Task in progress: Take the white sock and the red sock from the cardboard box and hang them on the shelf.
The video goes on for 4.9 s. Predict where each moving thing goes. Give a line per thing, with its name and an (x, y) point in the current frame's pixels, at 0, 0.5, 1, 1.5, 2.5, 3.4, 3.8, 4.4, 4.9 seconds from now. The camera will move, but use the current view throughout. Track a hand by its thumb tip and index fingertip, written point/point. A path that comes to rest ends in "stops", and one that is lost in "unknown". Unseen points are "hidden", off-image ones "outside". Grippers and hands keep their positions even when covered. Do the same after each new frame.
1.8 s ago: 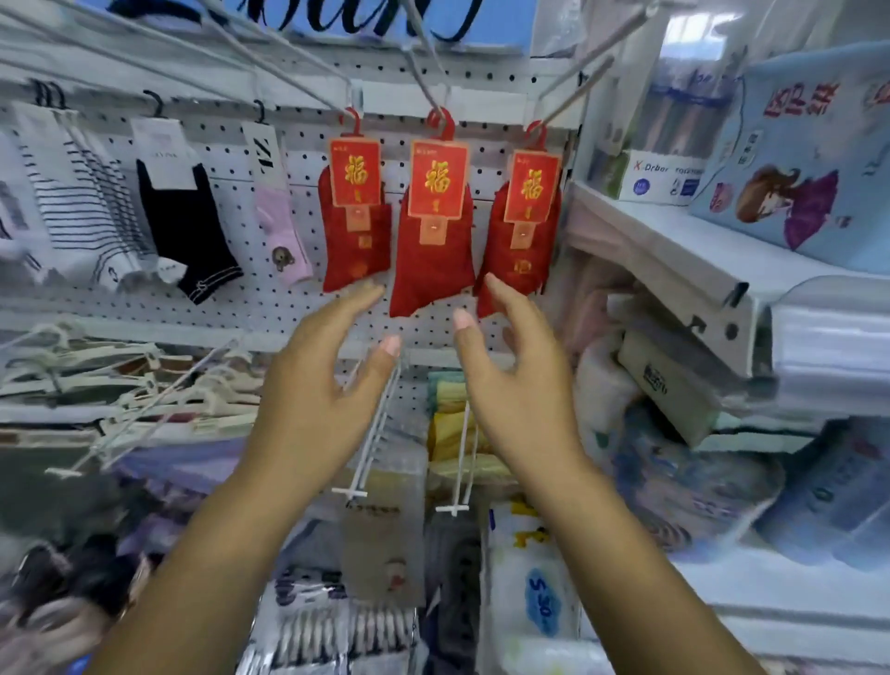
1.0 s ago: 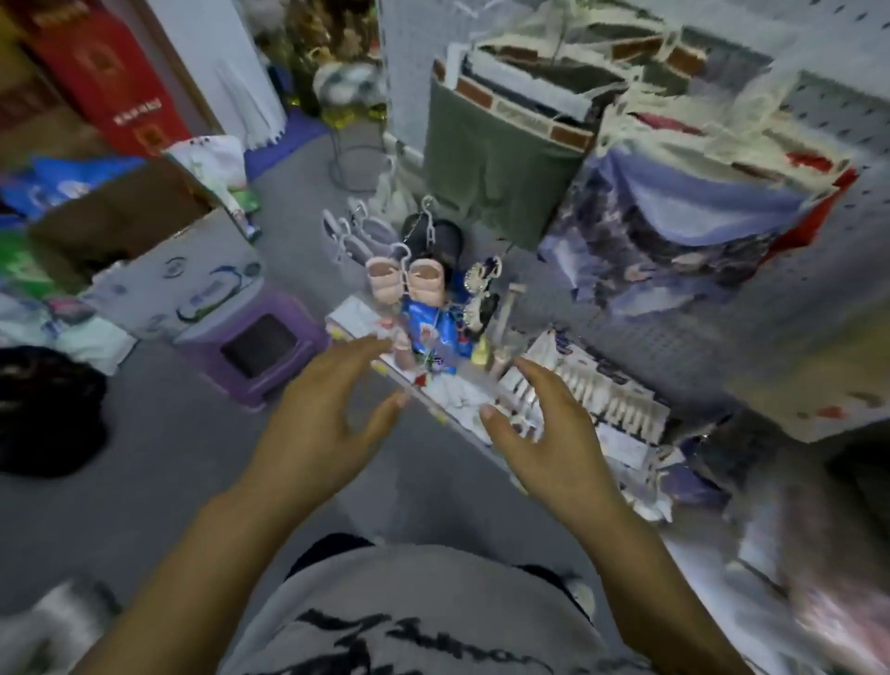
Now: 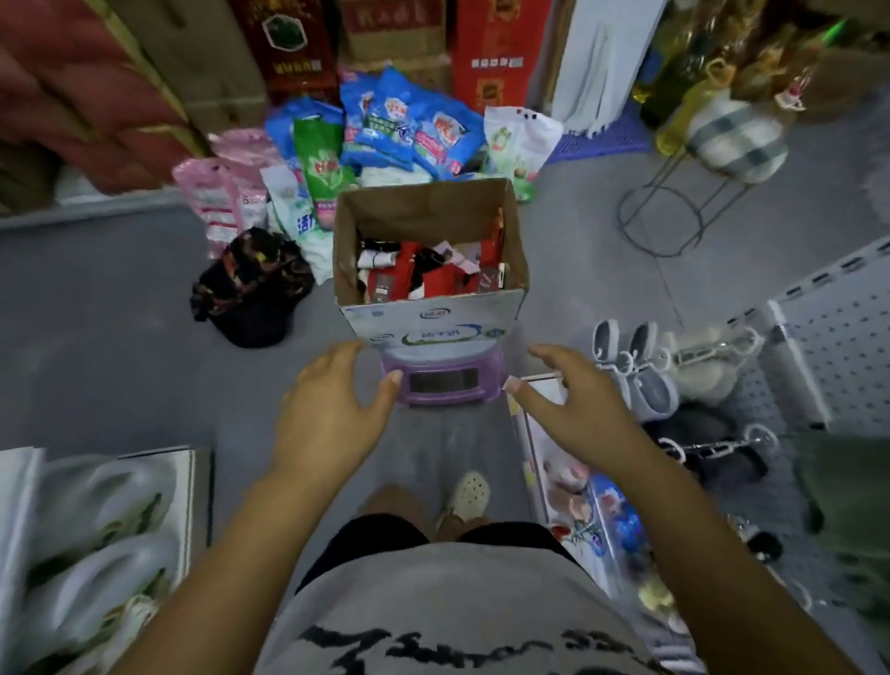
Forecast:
red sock with gold diamond emblem: (395, 274) (395, 274) (395, 274) (385, 286) (421, 260) (475, 280) (462, 403) outside outside
white sock with black stripe and cuff: (378, 256) (378, 256) (378, 256) (376, 253) (400, 229) (397, 207) (449, 301) outside outside
left hand: (395, 374)/(361, 339) (364, 264)/(338, 262) (344, 234)/(348, 250) (340, 233)/(348, 247) (396, 208)/(392, 229) (403, 178)/(418, 188) (477, 279)/(495, 289) outside outside
right hand: (512, 382)/(524, 349) (462, 255)/(471, 256) (399, 249)/(410, 260) (383, 248)/(397, 257) (418, 229)/(420, 244) (527, 253)/(509, 261) (449, 389)/(505, 395) outside outside

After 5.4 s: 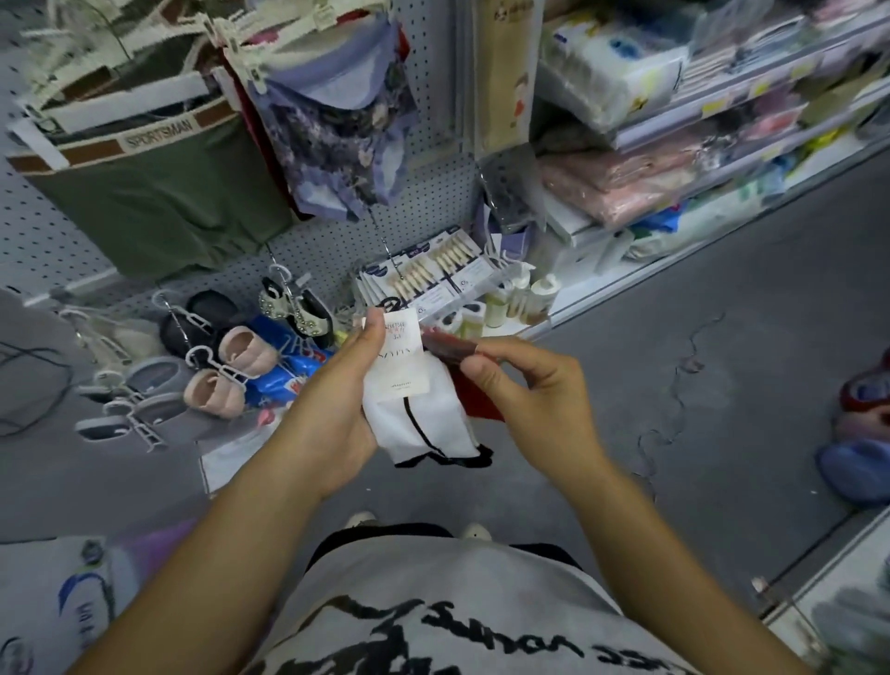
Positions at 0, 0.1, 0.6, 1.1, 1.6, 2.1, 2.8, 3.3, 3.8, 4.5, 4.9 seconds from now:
red sock with gold diamond emblem: (470, 383) (465, 393) (398, 375) (79, 268) outside outside outside outside outside outside outside
white sock with black stripe and cuff: (417, 404) (396, 402) (279, 422) outside outside outside outside outside outside outside outside
left hand: (396, 310)/(408, 325) (372, 329)/(385, 324) (210, 355)/(238, 339) outside outside outside outside outside outside outside outside
right hand: (466, 361)/(460, 344) (471, 345)/(461, 342) (405, 293)/(392, 320) outside/(29, 178) outside outside outside outside outside outside outside

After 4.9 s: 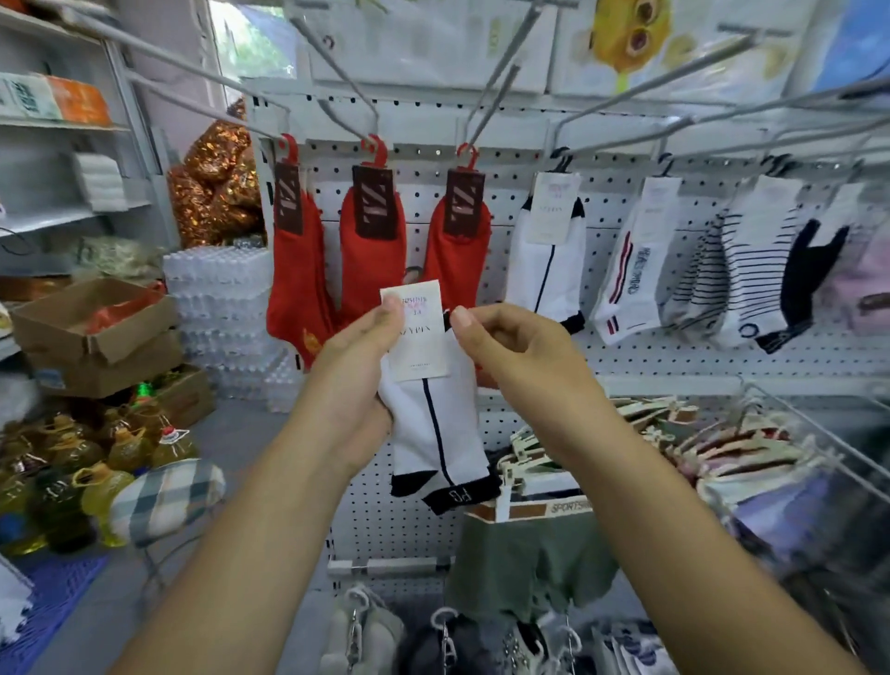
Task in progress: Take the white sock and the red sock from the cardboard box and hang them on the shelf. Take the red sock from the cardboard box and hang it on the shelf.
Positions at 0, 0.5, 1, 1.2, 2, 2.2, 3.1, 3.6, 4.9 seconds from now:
white sock with black stripe and cuff: (434, 404) (610, 343) (601, 269) (579, 273) (550, 272) (550, 272) hidden hidden hidden
left hand: (399, 304)/(429, 310) (562, 240)/(555, 233) (652, 137)/(655, 134) (647, 135)/(651, 142) (598, 312)/(579, 284) (565, 414)/(544, 383) unknown
right hand: (452, 313)/(445, 327) (639, 273)/(641, 292) (620, 193)/(622, 198) (592, 203)/(592, 211) (604, 314)/(598, 292) (624, 394)/(611, 362) outside outside outside

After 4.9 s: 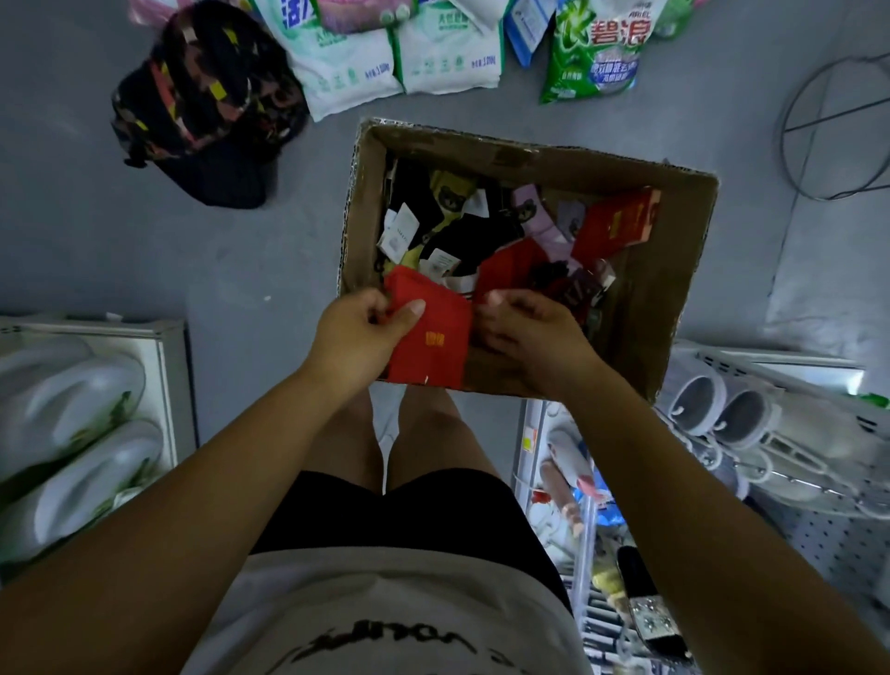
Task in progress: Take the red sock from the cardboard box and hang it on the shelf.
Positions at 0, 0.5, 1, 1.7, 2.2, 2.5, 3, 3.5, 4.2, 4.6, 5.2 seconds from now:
red sock with small gold lettering: (427, 330) (416, 313) (409, 307) (439, 398) (431, 574) outside outside outside hidden hidden hidden
red sock with small gold lettering: (512, 270) (495, 288) (521, 293) (495, 493) outside outside outside outside hidden hidden hidden
left hand: (420, 300)/(401, 327) (396, 289)/(389, 293) (389, 261)/(380, 277) (576, 446)/(540, 445) outside outside outside outside unknown
right hand: (493, 301)/(486, 302) (497, 256)/(506, 268) (570, 280)/(563, 290) (584, 635)/(569, 598) outside outside outside outside unknown

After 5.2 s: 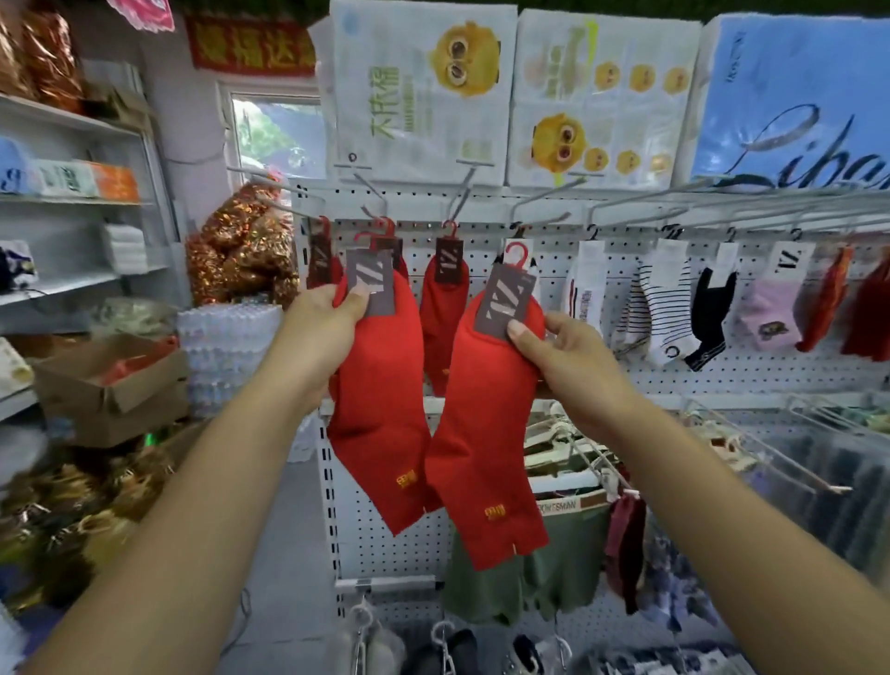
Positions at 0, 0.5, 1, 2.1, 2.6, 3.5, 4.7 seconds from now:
red sock with small gold lettering: (378, 390) (306, 446) (306, 447) (379, 396) (443, 371) (461, 318) (454, 324)
red sock with small gold lettering: (487, 418) (421, 462) (403, 455) (451, 326) (500, 342) stops
left hand: (364, 282)/(384, 296) (286, 374)/(304, 382) (295, 389)/(313, 395) (358, 316)/(380, 321) (428, 297)/(446, 302) (454, 214)/(442, 205) (377, 458)/(361, 445)
right hand: (512, 323)/(502, 320) (435, 393)/(430, 389) (422, 393)/(420, 394) (470, 272)/(487, 270) (457, 342)/(453, 359) (460, 264)/(455, 283) (452, 421)/(471, 427)

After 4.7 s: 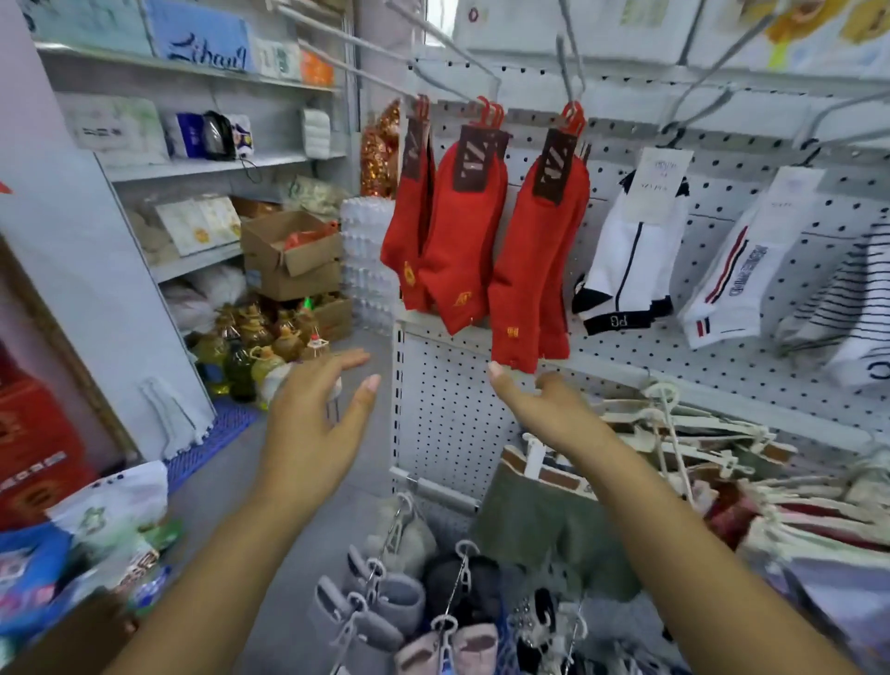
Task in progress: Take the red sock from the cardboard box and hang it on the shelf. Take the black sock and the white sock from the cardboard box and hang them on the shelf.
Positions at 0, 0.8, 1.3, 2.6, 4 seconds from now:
left hand: (376, 375)/(374, 356) outside outside outside outside
right hand: (491, 364)/(526, 376) outside outside outside outside

